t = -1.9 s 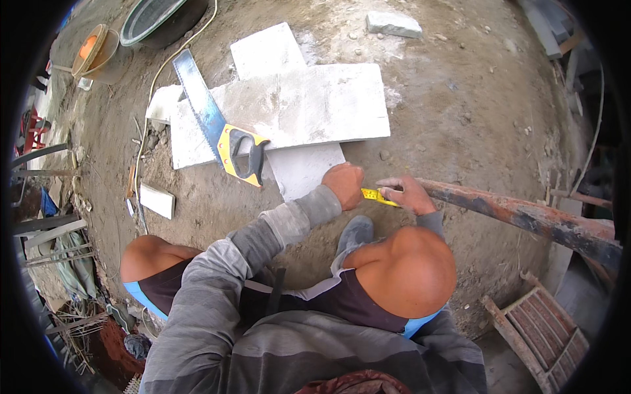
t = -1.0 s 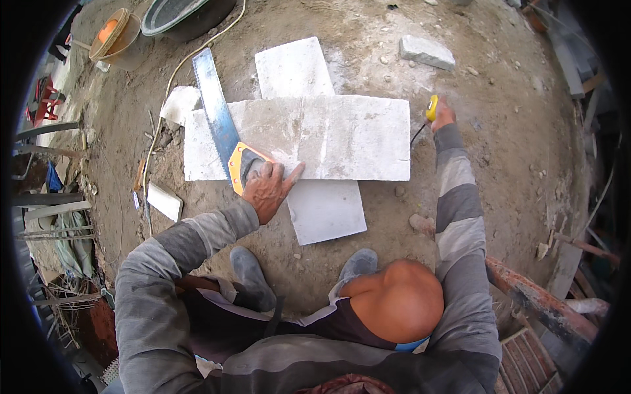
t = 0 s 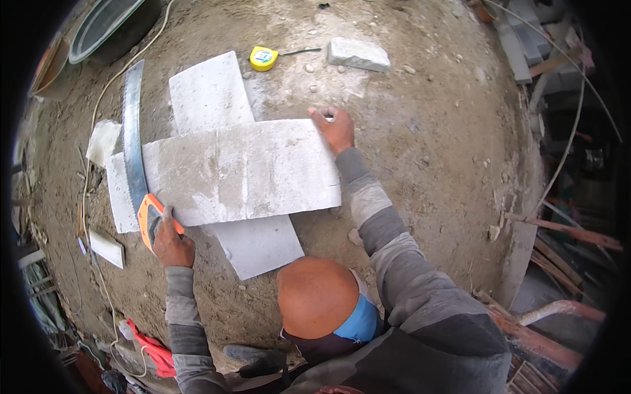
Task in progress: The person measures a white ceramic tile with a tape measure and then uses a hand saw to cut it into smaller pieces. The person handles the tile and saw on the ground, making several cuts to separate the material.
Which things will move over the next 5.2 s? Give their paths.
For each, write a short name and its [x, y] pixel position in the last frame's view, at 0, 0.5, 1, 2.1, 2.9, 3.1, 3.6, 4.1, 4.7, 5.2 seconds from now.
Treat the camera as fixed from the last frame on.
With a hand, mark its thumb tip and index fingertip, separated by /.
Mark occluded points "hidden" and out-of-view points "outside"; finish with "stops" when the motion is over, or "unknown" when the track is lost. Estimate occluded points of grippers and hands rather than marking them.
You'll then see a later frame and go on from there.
hand saw with orange-yellow handle: [137, 182] [137, 164] [187, 228] [233, 270] [252, 250] [260, 240] [261, 242] [262, 247] [261, 258] [263, 256]
left hand: [175, 235]/[169, 204] [146, 226]/[133, 204] [184, 309]/[174, 283] [234, 314]/[222, 292] [250, 305]/[236, 287] [254, 298]/[239, 282] [252, 303]/[239, 286] [254, 308]/[240, 290] [254, 314]/[241, 296] [259, 309]/[245, 295]
right hand: [312, 113]/[321, 120] [318, 134]/[325, 136] [337, 150]/[322, 154] [363, 220]/[365, 223] [284, 128]/[288, 128] [281, 129]/[290, 129] [281, 127]/[288, 126] [325, 148]/[344, 141] [328, 147]/[329, 149] [327, 142]/[329, 147]

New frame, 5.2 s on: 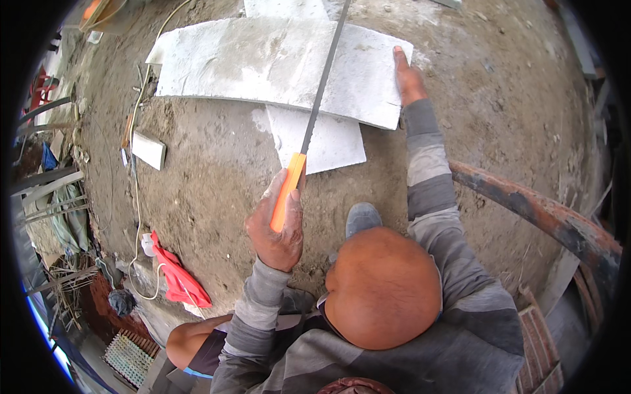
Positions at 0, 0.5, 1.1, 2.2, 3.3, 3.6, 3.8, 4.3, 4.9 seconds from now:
hand saw with orange-yellow handle: [313, 118] [311, 124] [315, 118] [311, 124] [314, 122] [314, 119] [314, 119] [319, 104] [317, 111]
left hand: [292, 193]/[278, 172] [291, 200]/[281, 180] [295, 193]/[282, 172] [296, 191]/[285, 172] [294, 198]/[291, 182] [296, 198]/[293, 182] [294, 199]/[291, 183] [298, 178]/[295, 162] [295, 184]/[294, 171]

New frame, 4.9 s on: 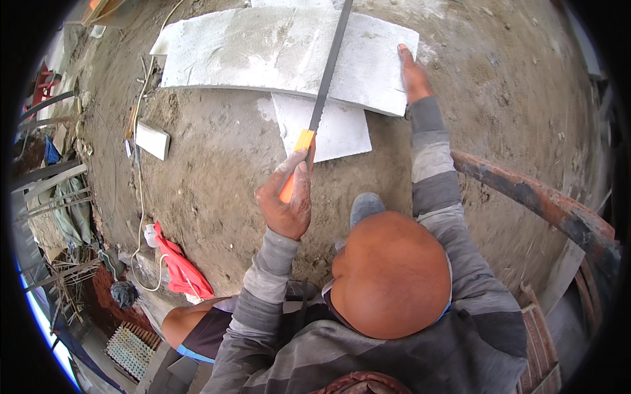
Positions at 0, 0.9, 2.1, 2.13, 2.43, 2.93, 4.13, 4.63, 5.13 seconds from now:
hand saw with orange-yellow handle: [321, 98] [321, 81] [310, 141] [308, 140] [323, 95] [315, 114] [312, 122] [308, 129] [313, 134]
left hand: [299, 171]/[298, 158] [295, 150]/[295, 138] [295, 209]/[294, 194] [293, 213]/[292, 197] [304, 173]/[294, 151] [301, 191]/[286, 168] [289, 198]/[282, 178] [286, 208]/[277, 187] [293, 210]/[285, 191]

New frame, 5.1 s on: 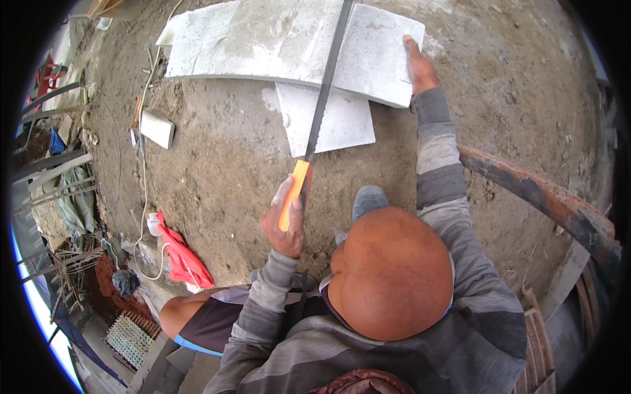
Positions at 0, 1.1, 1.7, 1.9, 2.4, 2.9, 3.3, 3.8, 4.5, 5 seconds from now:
hand saw with orange-yellow handle: [317, 123] [323, 108] [326, 92] [335, 57] [321, 110] [325, 102] [323, 111] [328, 97] [322, 101] [316, 147]
left hand: [294, 199]/[287, 180] [309, 183]/[298, 163] [306, 158]/[297, 138] [314, 122]/[302, 105] [304, 180]/[294, 160] [310, 171]/[299, 153] [309, 182]/[308, 168] [313, 166]/[313, 152] [305, 171]/[306, 160] [307, 209]/[305, 195]

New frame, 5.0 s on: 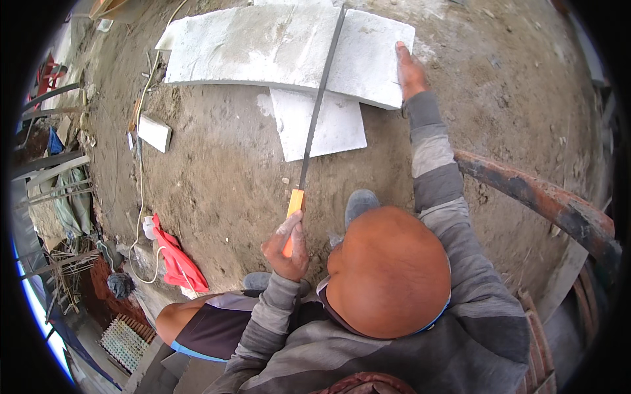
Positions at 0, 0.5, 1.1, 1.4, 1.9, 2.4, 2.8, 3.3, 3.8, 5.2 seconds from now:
hand saw with orange-yellow handle: [308, 151] [322, 93] [314, 110] [308, 145] [319, 108] [309, 144] [315, 121] [321, 112] [299, 140] [216, 187]
long white block with grey stains: [287, 46] [287, 46] [287, 46] [287, 46] [287, 46] [287, 46] [287, 46] [287, 46] [287, 46] [239, 96]
left hand: [298, 211]/[297, 198] [307, 154]/[307, 142] [300, 174]/[301, 162] [301, 205]/[301, 192] [307, 173]/[307, 163] [300, 215]/[299, 202] [303, 191]/[302, 178] [304, 186]/[307, 174] [286, 225]/[285, 212] [204, 321]/[196, 292]
right hand: [397, 43]/[396, 49] [397, 41]/[392, 49] [397, 47]/[392, 54] [400, 47]/[396, 53] [401, 42]/[394, 49] [402, 40]/[395, 47] [402, 51]/[394, 57] [398, 52]/[401, 56] [395, 50]/[384, 55] [323, 115]/[366, 65]

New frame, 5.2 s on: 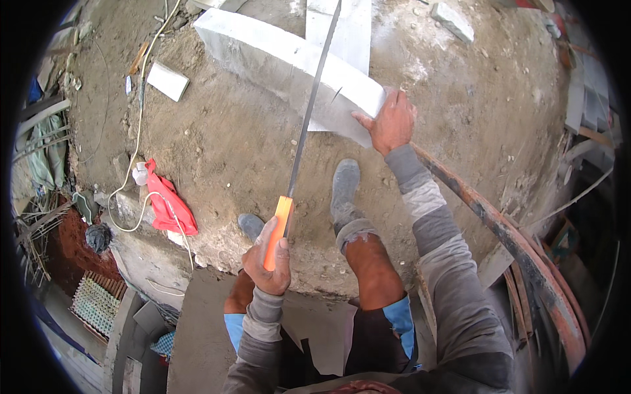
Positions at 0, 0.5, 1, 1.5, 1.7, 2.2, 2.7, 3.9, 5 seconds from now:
hand saw with orange-yellow handle: [299, 153] [296, 168] [294, 169] [302, 160] [310, 150] [317, 137] [321, 136] [323, 141] [286, 187]
long white block with grey stains: [288, 75] [280, 78] [278, 76] [277, 79] [277, 84] [283, 69] [283, 69] [280, 69] [294, 61]
left hand: [282, 241]/[272, 221] [274, 248]/[265, 229] [275, 249]/[267, 229] [280, 224]/[274, 202] [285, 216]/[280, 195] [300, 206]/[292, 187] [307, 208]/[300, 189] [313, 222]/[304, 201] [277, 291]/[269, 272]
right hand: [357, 116]/[391, 92] [351, 135]/[376, 106] [349, 134]/[375, 105] [353, 119]/[371, 81] [355, 111]/[373, 75] [358, 78]/[383, 48] [360, 81]/[384, 53] [359, 89]/[381, 59] [363, 62]/[383, 42]

